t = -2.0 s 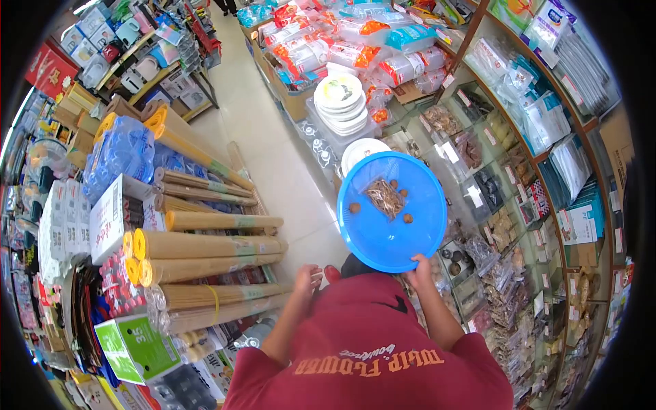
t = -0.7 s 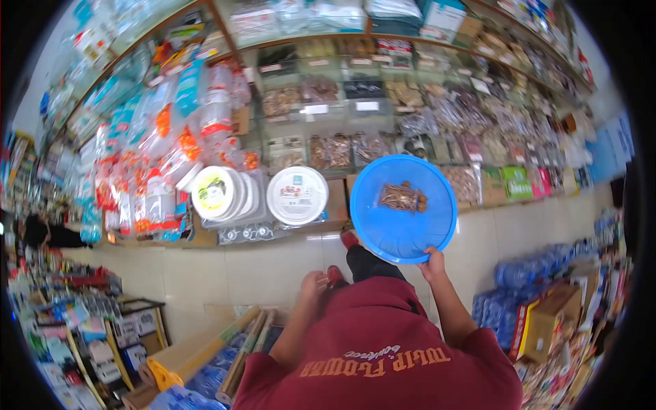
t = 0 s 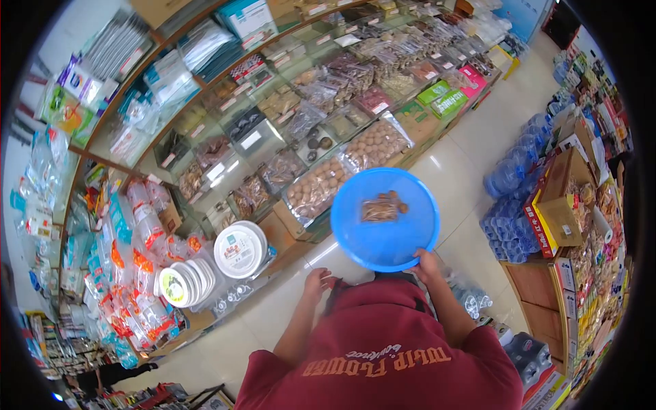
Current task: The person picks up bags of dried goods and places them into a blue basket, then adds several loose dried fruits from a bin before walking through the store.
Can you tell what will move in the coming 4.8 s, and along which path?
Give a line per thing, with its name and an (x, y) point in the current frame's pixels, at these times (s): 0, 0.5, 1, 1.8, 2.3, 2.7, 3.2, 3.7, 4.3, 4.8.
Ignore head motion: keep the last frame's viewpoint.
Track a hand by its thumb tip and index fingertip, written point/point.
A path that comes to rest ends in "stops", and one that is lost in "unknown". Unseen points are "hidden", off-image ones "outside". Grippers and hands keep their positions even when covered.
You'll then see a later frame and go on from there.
blue plastic basket: (385, 219) (459, 171) (422, 163) (468, 116) (528, 113) (500, 88) (521, 75) (494, 54) (487, 50) (484, 69)
clear bag of dried sticks: (378, 210) (445, 167) (407, 157) (456, 116) (526, 108) (500, 82) (525, 74) (487, 47) (480, 43) (482, 74)
left hand: (322, 269)/(326, 269) (373, 236)/(375, 238) (403, 189)/(405, 193) (422, 87)/(431, 94) (466, 81)/(470, 87) (483, 72)/(487, 77) (484, 68)/(487, 73) (472, 58)/(477, 63) (502, 88)/(503, 89) (510, 104)/(500, 96)
right hand: (416, 253)/(413, 246) (465, 211)/(465, 203) (455, 199)/(447, 191) (487, 146)/(483, 140) (521, 127)/(520, 129) (517, 111)/(512, 110) (529, 90)/(529, 90) (517, 67)/(510, 67) (506, 57)/(502, 56) (502, 67)/(496, 67)

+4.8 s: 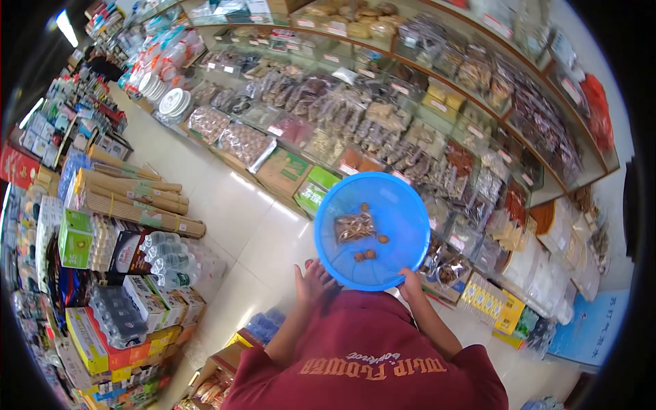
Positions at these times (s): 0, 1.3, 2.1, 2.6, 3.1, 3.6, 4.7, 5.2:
blue plastic basket: (372, 232) (238, 136) (223, 133) (187, 120) (192, 100) (191, 94) (173, 113) (178, 118)
clear bag of dried sticks: (354, 227) (227, 145) (222, 125) (180, 117) (192, 93) (192, 86) (174, 107) (178, 111)
left hand: (295, 266)/(321, 259) (201, 208)/(212, 205) (196, 182)/(204, 182) (166, 180)/(173, 179) (158, 167)/(164, 168) (149, 125)/(154, 126) (156, 106)/(159, 102) (155, 119)/(159, 115)
right hand: (399, 272)/(399, 261) (264, 155)/(264, 149) (241, 143)/(242, 144) (198, 131)/(200, 132) (194, 115)/(198, 114) (196, 103)/(201, 102) (161, 129)/(166, 128) (162, 138)/(169, 137)

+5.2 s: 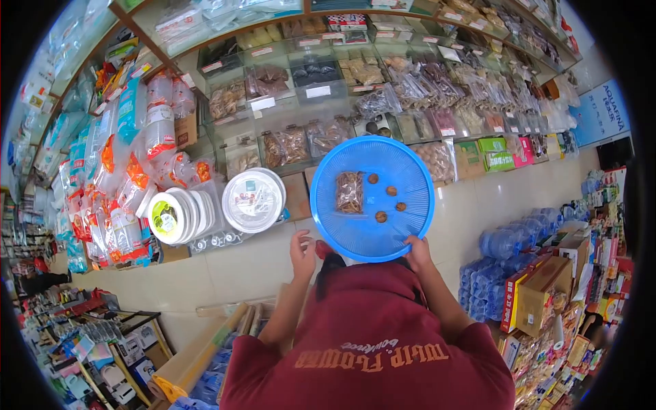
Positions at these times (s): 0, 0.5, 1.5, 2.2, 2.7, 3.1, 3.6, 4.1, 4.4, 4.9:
blue plastic basket: (372, 199) (422, 206) (505, 219) (538, 217) (560, 206) (564, 202) (568, 201) (572, 188) (571, 176) (564, 156)
clear bag of dried sticks: (350, 193) (405, 195) (503, 206) (538, 204) (560, 194) (564, 191) (565, 192) (569, 179) (568, 168) (561, 150)
round brown dried fruit: (381, 216) (421, 233) (491, 231) (560, 201) (580, 198) (583, 193) (562, 165) hidden hidden hidden
round brown dried fruit: (401, 206) (448, 214) (512, 240) (531, 221) (554, 206) (559, 198) (561, 197) (566, 184) (567, 175) (564, 163)
round brown dried fruit: (392, 191) (420, 214) (503, 223) (536, 216) (559, 204) (563, 201) (566, 200) (571, 187) (570, 176) (564, 158)
round brown dried fruit: (373, 178) (423, 186) (512, 208) (544, 213) (565, 202) (568, 198) (570, 198) (574, 184) (572, 171) (563, 149)
left hand: (313, 242)/(307, 232) (420, 235)/(426, 222) (489, 233)/(494, 223) (557, 204)/(564, 193) (578, 200)/(583, 191) (580, 196)/(585, 187) (561, 168)/(562, 160) (552, 155)/(552, 148) (552, 153)/(551, 145) (569, 160)/(567, 155)
right hand: (407, 240)/(404, 229) (447, 247)/(444, 240) (504, 255)/(502, 252) (535, 243)/(532, 241) (558, 228)/(557, 227) (564, 223)/(562, 222) (570, 218)/(568, 218) (576, 203)/(574, 203) (576, 193)/(575, 193) (572, 176)/(571, 174)

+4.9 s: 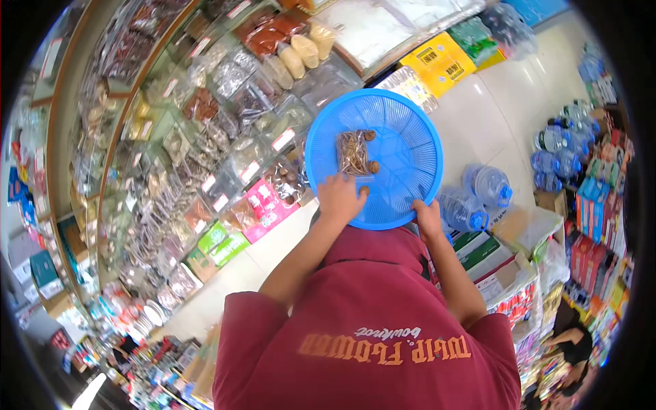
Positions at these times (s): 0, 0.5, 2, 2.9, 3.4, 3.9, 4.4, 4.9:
blue plastic basket: (374, 159) (349, 154) (378, 155) (352, 167) (397, 163) (392, 167) (386, 166) (368, 162)
clear bag of dried sticks: (353, 153) (326, 152) (355, 153) (324, 159) (374, 161) (367, 164) (362, 163) (355, 168)
round brown dried fruit: (364, 191) hidden (287, 187) hidden hidden hidden hidden hidden
round brown dried fruit: (373, 167) (349, 163) (374, 164) (322, 177) (296, 184) (306, 179) hidden hidden
round brown dried fruit: (370, 135) (341, 131) (371, 134) (340, 147) (390, 148) (382, 147) (376, 145) (356, 137)
left hand: (359, 191)/(350, 181) (348, 188)/(340, 185) (295, 183)/(286, 180) (361, 179)/(353, 168) (301, 188)/(290, 186) (308, 180)/(298, 173) (306, 182)/(302, 171) (349, 158)/(341, 148)
right hand: (413, 206)/(412, 199) (394, 194)/(392, 184) (414, 203)/(416, 193) (395, 205)/(394, 195) (427, 206)/(423, 196) (424, 213)/(422, 202) (423, 209)/(422, 198) (410, 206)/(411, 192)

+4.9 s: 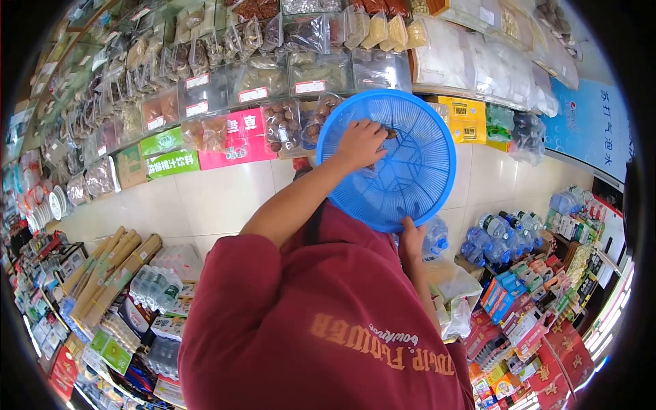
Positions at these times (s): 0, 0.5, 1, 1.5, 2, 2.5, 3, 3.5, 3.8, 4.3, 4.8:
blue plastic basket: (386, 161) (384, 160) (397, 168) (407, 174) (406, 176) (407, 174) (404, 159) (384, 152) (364, 161) (289, 170) (185, 189)
clear bag of dried sticks: (372, 159) (367, 160) (374, 153) (386, 159) (385, 159) (386, 157) (380, 144) (352, 144) (330, 153) (256, 169) (170, 202)
round brown dried fruit: (391, 134) (365, 132) (327, 129) hidden hidden hidden hidden hidden hidden hidden hidden
left hand: (384, 150)/(385, 137) (383, 135)/(383, 129) (333, 139)/(326, 125) (323, 148)/(325, 139) (325, 149)/(327, 142) (323, 145)/(324, 138) (280, 158)/(343, 138) (277, 273)/(349, 224) (237, 314)/(302, 279) (188, 349)/(211, 325) (178, 293)/(179, 295)
right hand: (403, 220)/(406, 208) (402, 218)/(402, 212) (410, 221)/(411, 209) (414, 225)/(412, 217) (411, 227)/(408, 217) (415, 227)/(412, 217) (423, 213)/(421, 197) (421, 204)/(419, 180) (404, 213)/(403, 188) (341, 220)/(338, 192) (232, 201)/(227, 182)

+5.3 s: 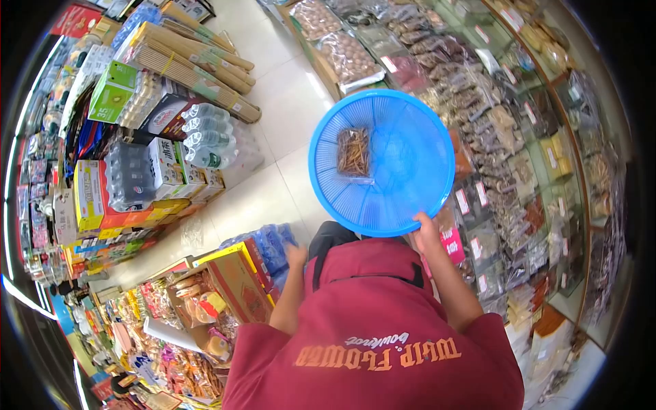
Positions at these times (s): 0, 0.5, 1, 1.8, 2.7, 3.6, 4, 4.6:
blue plastic basket: (381, 163) (344, 131) (315, 72) (256, 26) (242, 4) outside outside outside
clear bag of dried sticks: (354, 153) (319, 127) (292, 71) (237, 29) (234, 6) outside outside outside
left hand: (300, 242)/(286, 237) (279, 200)/(268, 198) (249, 175)/(244, 174) (222, 145)/(227, 148) (210, 53)/(216, 56) outside outside outside
right hand: (415, 217)/(415, 203) (384, 169)/(384, 158) (340, 105)/(345, 97) (268, 40)/(270, 40) (246, 10)/(252, 9) (277, 3)/(283, 4) outside/(279, 1) (266, 4)/(274, 9)

